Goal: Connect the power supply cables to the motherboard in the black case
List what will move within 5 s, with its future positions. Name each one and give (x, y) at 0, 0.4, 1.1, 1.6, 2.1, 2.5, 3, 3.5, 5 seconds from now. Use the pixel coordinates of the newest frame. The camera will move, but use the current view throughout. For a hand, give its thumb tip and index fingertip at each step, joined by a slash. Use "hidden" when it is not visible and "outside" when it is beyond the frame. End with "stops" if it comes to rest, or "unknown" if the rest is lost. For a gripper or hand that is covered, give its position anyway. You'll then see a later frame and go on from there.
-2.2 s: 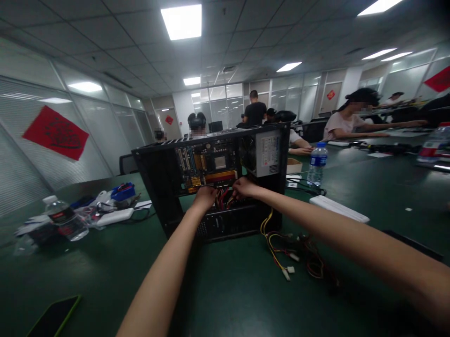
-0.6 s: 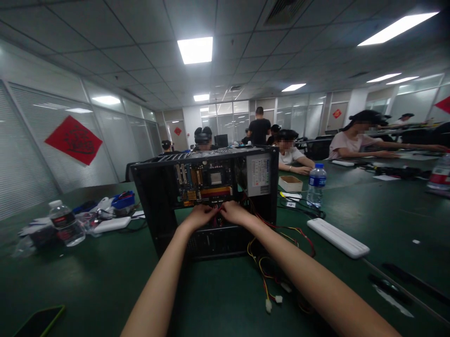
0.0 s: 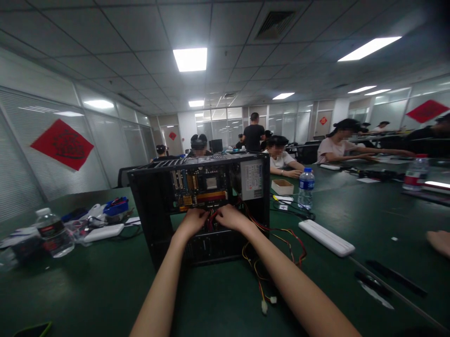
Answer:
bundle of red and yellow power cables: (271, 269) (271, 269) (264, 269) (249, 286) (249, 306) (249, 307) (246, 307) (232, 293) (243, 299)
left hand: (208, 212)/(208, 221) (207, 211)/(209, 218) (258, 256)/(256, 257) (250, 265)/(248, 266) (265, 329)/(267, 302) (246, 309)/(253, 286) (220, 300)/(232, 273) (220, 305)/(231, 282) (246, 322)/(256, 320)
right hand: (217, 217)/(218, 221) (218, 216)/(219, 219) (262, 243)/(262, 239) (249, 255)/(244, 246) (262, 250)/(243, 247) (268, 245)/(248, 246) (276, 233)/(257, 240) (235, 294)/(232, 269) (249, 331)/(235, 292)

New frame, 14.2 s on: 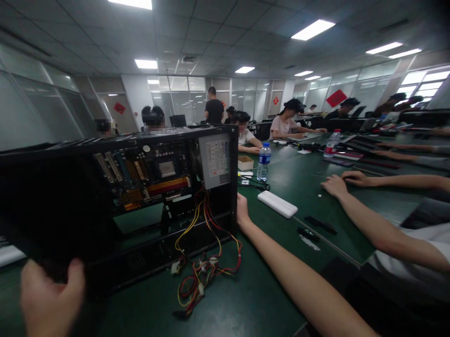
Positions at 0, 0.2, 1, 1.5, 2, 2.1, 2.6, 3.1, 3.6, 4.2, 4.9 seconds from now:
bundle of red and yellow power cables: (204, 267) (204, 267) (204, 265) (221, 272) (248, 277) (253, 268) (238, 254) (237, 255) (235, 253) (193, 260) (224, 289)
black 24-pin power connector with cable: hidden hidden hidden hidden hidden hidden hidden hidden (178, 193) (156, 215) (231, 227)
right hand: (232, 189)/(234, 202) (242, 192)/(244, 206) (208, 274)/(215, 244) (209, 286)/(223, 243) (244, 263)/(242, 234) (247, 257)/(244, 248) (230, 258)/(222, 258) (229, 263)/(222, 264) (230, 264)/(221, 264) (185, 322)/(173, 287) (200, 240)/(189, 226)

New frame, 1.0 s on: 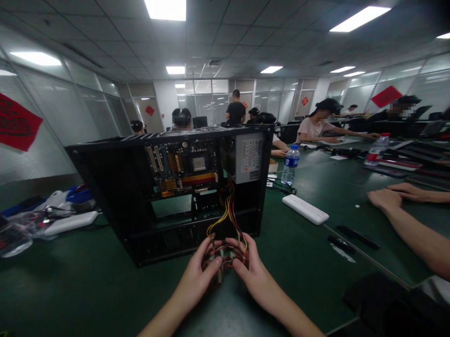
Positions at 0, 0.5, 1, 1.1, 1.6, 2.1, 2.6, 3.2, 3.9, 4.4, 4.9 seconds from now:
bundle of red and yellow power cables: (227, 253) (243, 262) (273, 267) (278, 261) (261, 248) (260, 248) (257, 247) (217, 246) (246, 278) stops
black 24-pin power connector with cable: hidden hidden hidden hidden hidden hidden (209, 183) (197, 197) (266, 212) (261, 222) (258, 227)
left hand: (220, 257)/(215, 237) (244, 314)/(252, 266) (231, 286)/(243, 258) (214, 237)/(222, 229) (227, 210)/(221, 211) (227, 204)/(223, 211) (216, 184)/(214, 191) (232, 169)/(225, 179) (241, 194)/(237, 184) (246, 230)/(257, 212) (248, 224)/(263, 214)
right hand: (235, 257)/(240, 235) (237, 266)/(248, 234) (275, 248)/(272, 224) (277, 244)/(273, 237) (257, 246)/(249, 245) (256, 250)/(249, 250) (256, 252)/(247, 251) (216, 290)/(206, 260) (242, 216)/(228, 207) (251, 230)/(230, 217) (253, 233)/(239, 219)

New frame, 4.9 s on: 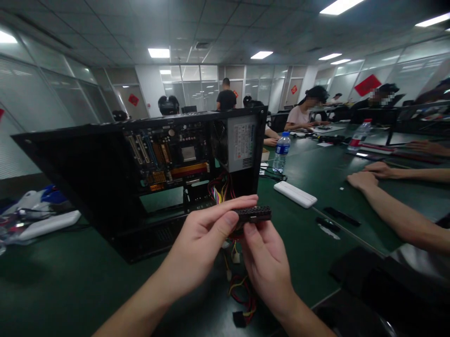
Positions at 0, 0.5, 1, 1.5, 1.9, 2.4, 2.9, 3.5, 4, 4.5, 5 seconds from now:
black 24-pin power connector with cable: (252, 214) (237, 206) (188, 184) (194, 188) stops
left hand: (241, 212)/(257, 201) (227, 218)/(238, 186) (182, 184)/(184, 195) (190, 188)/(191, 199) (189, 188)/(188, 193) (188, 186)/(187, 192) stops
right hand: (247, 221)/(232, 207) (235, 212)/(225, 193) (190, 185)/(194, 189) (198, 190)/(201, 195) (198, 190)/(202, 195) (197, 189)/(201, 195) (196, 189)/(200, 195) (195, 187)/(197, 188) (194, 185)/(193, 186) stops

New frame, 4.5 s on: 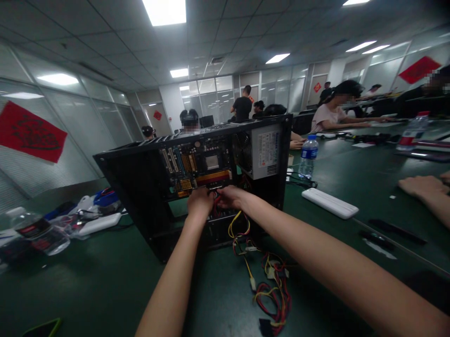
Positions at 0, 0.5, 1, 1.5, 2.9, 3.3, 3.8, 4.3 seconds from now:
bundle of red and yellow power cables: (267, 273) (267, 273) (267, 273) (267, 273) (270, 265) (275, 269) (286, 263) (274, 253)
left hand: (212, 193)/(210, 194) (211, 192)/(210, 195) (209, 192)/(209, 195) (210, 191)/(210, 195) (263, 274)/(257, 245) (234, 241)/(236, 261) (200, 238)/(199, 253) (181, 251)/(184, 253)
right hand: (217, 192)/(216, 192) (218, 191)/(217, 194) (218, 191)/(217, 193) (223, 189)/(222, 197) (289, 241)/(288, 225) (306, 235)/(297, 241) (368, 201)/(356, 209) (399, 185)/(363, 187)

